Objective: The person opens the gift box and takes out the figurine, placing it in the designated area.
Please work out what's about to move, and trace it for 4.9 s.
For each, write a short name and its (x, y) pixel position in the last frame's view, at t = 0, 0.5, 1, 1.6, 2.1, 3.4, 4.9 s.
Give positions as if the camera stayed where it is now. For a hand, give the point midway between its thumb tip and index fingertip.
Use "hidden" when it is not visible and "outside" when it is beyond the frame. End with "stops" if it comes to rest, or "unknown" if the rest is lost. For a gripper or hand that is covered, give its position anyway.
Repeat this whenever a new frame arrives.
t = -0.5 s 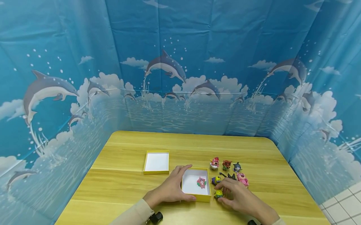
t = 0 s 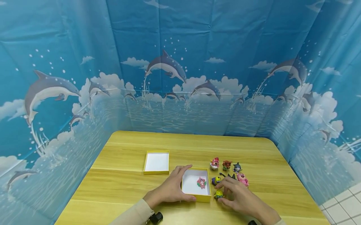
right hand: (222, 195) (219, 187) (211, 181) (205, 183) (204, 184) (200, 183) (207, 179)

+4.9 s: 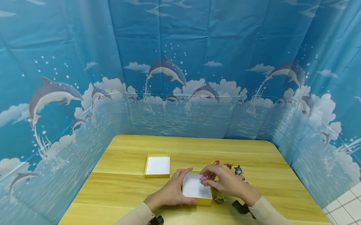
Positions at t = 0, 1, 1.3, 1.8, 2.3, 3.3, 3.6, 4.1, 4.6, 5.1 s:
small pink and green figurine: (204, 180) (214, 182) (217, 183) (222, 185) (227, 188) (232, 196) stops
right hand: (207, 180) (217, 184) (221, 186) (227, 187) (231, 189) (236, 197) stops

